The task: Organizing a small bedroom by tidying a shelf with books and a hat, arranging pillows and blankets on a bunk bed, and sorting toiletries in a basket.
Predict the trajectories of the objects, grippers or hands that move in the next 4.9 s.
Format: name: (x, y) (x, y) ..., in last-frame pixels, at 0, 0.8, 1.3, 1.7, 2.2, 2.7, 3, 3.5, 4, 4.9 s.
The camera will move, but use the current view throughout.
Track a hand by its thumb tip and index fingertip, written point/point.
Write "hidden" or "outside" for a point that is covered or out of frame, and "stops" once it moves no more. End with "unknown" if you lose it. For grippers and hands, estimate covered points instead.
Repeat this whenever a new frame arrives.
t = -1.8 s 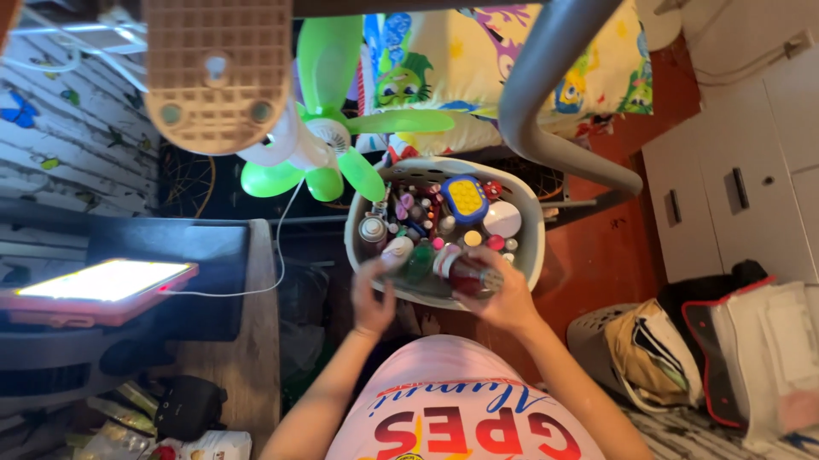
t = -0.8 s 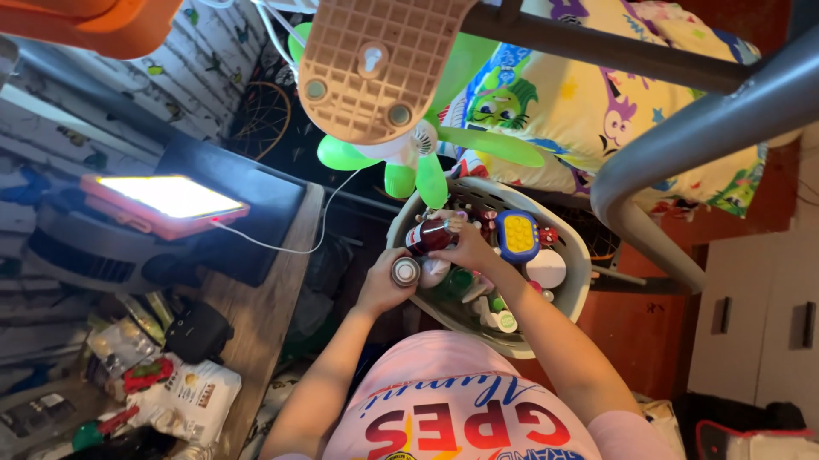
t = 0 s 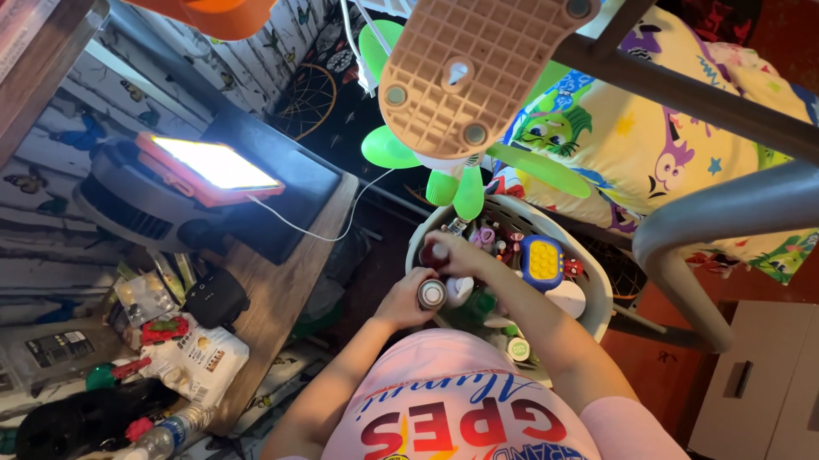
white plastic basket of toiletries: (512, 286) (512, 286) (512, 286) (512, 286) (490, 307) (470, 321) (425, 353) (342, 412) (288, 451) outside
dark red bottle: (435, 254) (436, 251) (449, 277) stops
bottle with silver and white cap: (430, 294) (431, 284) (429, 283) (424, 286) outside stops
left hand: (439, 305)/(435, 275) (435, 296)/(433, 265) (436, 294)/(436, 271) (443, 302)/(437, 286) (446, 350)/(411, 330) (426, 373)/(407, 355) (387, 402)/(372, 390) outside/(295, 457) outside outside
right hand: (434, 275)/(425, 245) (450, 255)/(434, 239) (584, 271)/(582, 265) (595, 308)/(597, 297) (569, 354)/(606, 329) (539, 368)/(578, 332) (501, 398)/(531, 355) (427, 441)/(447, 392) (381, 459)/(388, 440) outside/(379, 444)

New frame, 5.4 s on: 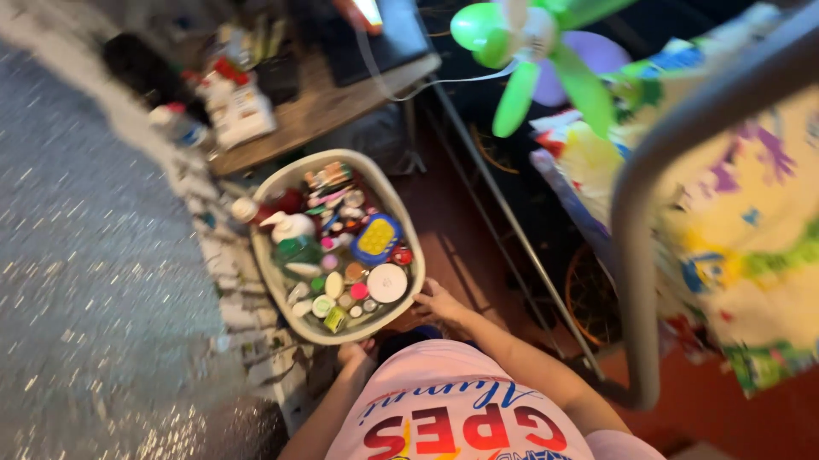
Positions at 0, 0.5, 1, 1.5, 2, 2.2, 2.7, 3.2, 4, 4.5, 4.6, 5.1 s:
white plastic basket of toiletries: (335, 247) (451, 103) stops
yellow pillow with green and purple cartoon characters: (729, 217) (729, 217) (729, 217) (729, 217) (729, 217) (729, 217) (729, 217) (729, 217) outside outside outside outside
left hand: (347, 332)/(357, 333) (500, 342)/(501, 339) (686, 423)/(682, 419) (801, 431)/(794, 429) outside outside (811, 300)/(806, 298) (804, 235)/(797, 233) outside outside outside outside
right hand: (414, 297)/(417, 281) (541, 372)/(553, 357) outside/(713, 443) outside outside outside outside outside outside outside outside outside

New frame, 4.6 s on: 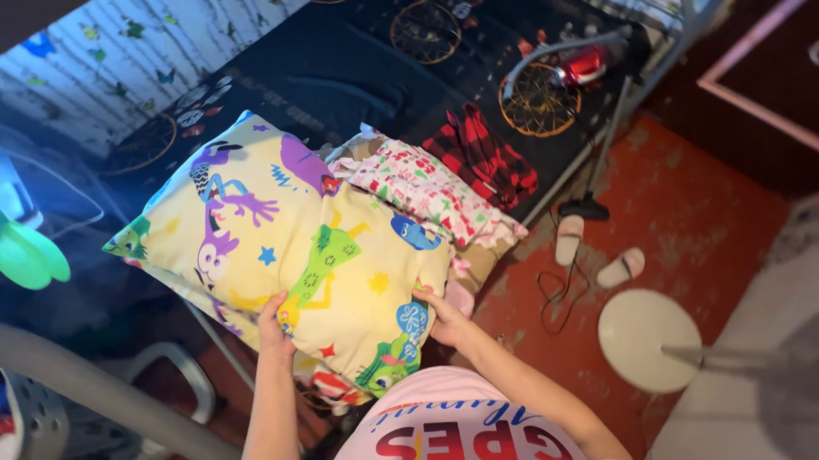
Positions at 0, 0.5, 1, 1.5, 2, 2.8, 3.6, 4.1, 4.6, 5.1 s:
yellow pillow with green and purple cartoon characters: (292, 253) (356, 210) (393, 192) (394, 176) (425, 102) outside outside stops
yellow 'So many emotions' pillow: (326, 381) (326, 381) (326, 381) (326, 381) (326, 381) (326, 381) (326, 381) (326, 381) (316, 188) (281, 176)
left hand: (284, 294)/(293, 289) (353, 239)/(356, 231) (335, 206)/(306, 244) (351, 211)/(355, 210) (382, 114)/(389, 111) outside outside/(442, 8) (419, 84)/(402, 97) (394, 219)/(391, 232) (375, 222)/(375, 223)
right hand: (415, 291)/(408, 288) (468, 198)/(464, 190) (476, 149)/(473, 146) (488, 174)/(479, 168) (521, 134)/(521, 121) outside outside/(495, 4) (436, 27)/(422, 30) (382, 128)/(367, 130) (367, 169)/(353, 166)

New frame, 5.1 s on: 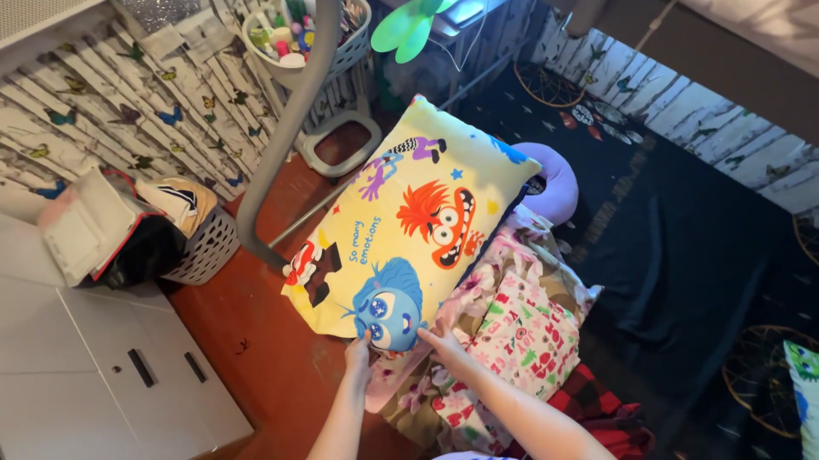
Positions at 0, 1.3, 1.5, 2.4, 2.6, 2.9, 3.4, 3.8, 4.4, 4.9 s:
yellow 'So many emotions' pillow: (403, 230) (525, 349) (540, 365) outside outside outside outside stops
floral pillow with folded printed blanket: (505, 339) (505, 339) (505, 339) (505, 339) (505, 339) (505, 339) (505, 339) (505, 339) (505, 339) (577, 409)
left hand: (368, 328)/(373, 328) (471, 329)/(462, 323) (499, 366)/(497, 355) outside outside outside outside outside outside (529, 414)/(520, 403)
right hand: (422, 330)/(438, 315) (535, 457)/(511, 445) outside/(534, 458) outside outside outside outside outside outside (572, 430)/(570, 415)

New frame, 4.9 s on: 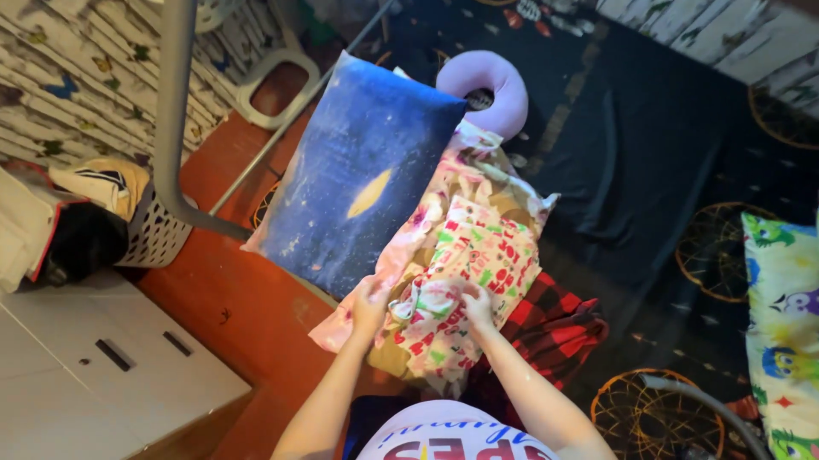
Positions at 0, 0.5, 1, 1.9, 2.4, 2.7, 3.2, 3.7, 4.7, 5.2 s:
floral pillow with folded printed blanket: (454, 275) (478, 223) (517, 237) (511, 257) (555, 293) (580, 300) (674, 284) (640, 267) outside outside
red and black plaid cloth: (550, 335) (550, 335) (550, 335) (550, 335) (550, 335) (550, 335) (550, 335) (550, 335) (550, 335) (616, 279)
left hand: (387, 288)/(384, 280) (456, 276)/(423, 229) (456, 267)/(430, 228) (463, 280)/(458, 261) (476, 276)/(481, 255) (515, 283)/(518, 267) (607, 263)/(607, 248) (632, 235)/(628, 228) (574, 233)/(563, 226) (594, 265)/(577, 247)
right hand: (461, 295)/(465, 282) (472, 298)/(481, 290) (501, 300)/(503, 309) (511, 308)/(491, 311) (576, 378)/(574, 358) (575, 398)/(568, 384) (630, 368)/(653, 368) (697, 318)/(700, 315) (607, 298)/(607, 301) (587, 295)/(607, 302)

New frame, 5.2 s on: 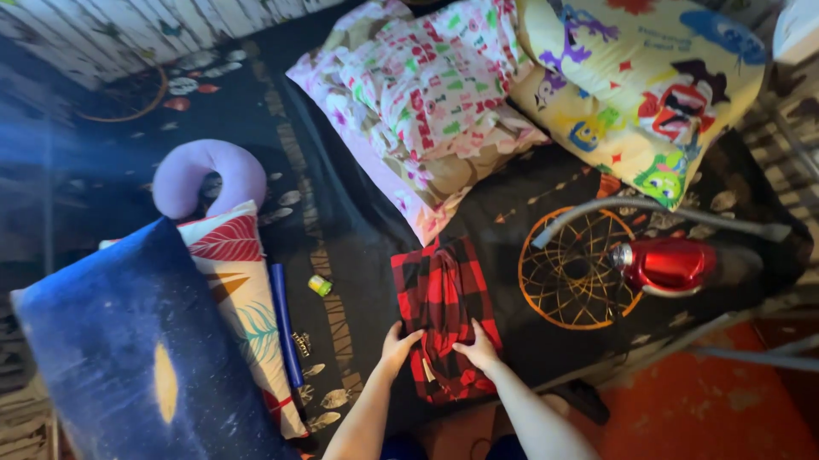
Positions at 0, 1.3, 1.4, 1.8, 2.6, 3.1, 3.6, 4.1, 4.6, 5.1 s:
red and black plaid cloth: (444, 319) (403, 352) (375, 361) (416, 305) (462, 62) (475, 22) (475, 22) (475, 22) (475, 22) hidden
blue galaxy pillow: (141, 358) (141, 358) (141, 358) (141, 358) (141, 358) (141, 358) (141, 358) (99, 340) (104, 284) (171, 273)
left hand: (421, 330)/(403, 319) (399, 320)/(382, 295) (393, 326)/(372, 294) (417, 306)/(402, 276) (394, 124)/(382, 126) (405, 247)/(394, 249) (361, 343)/(354, 341) (207, 399)/(197, 402) (182, 351)/(172, 372) (197, 345)/(201, 351)
right hand: (454, 343)/(474, 315) (401, 378)/(410, 342) (435, 364)/(463, 332) (461, 325)/(463, 311) (478, 121)/(501, 108) (464, 244)/(461, 237) (408, 276)/(406, 272) (278, 283)/(291, 276) (263, 275)/(283, 266) (315, 299)/(323, 307)

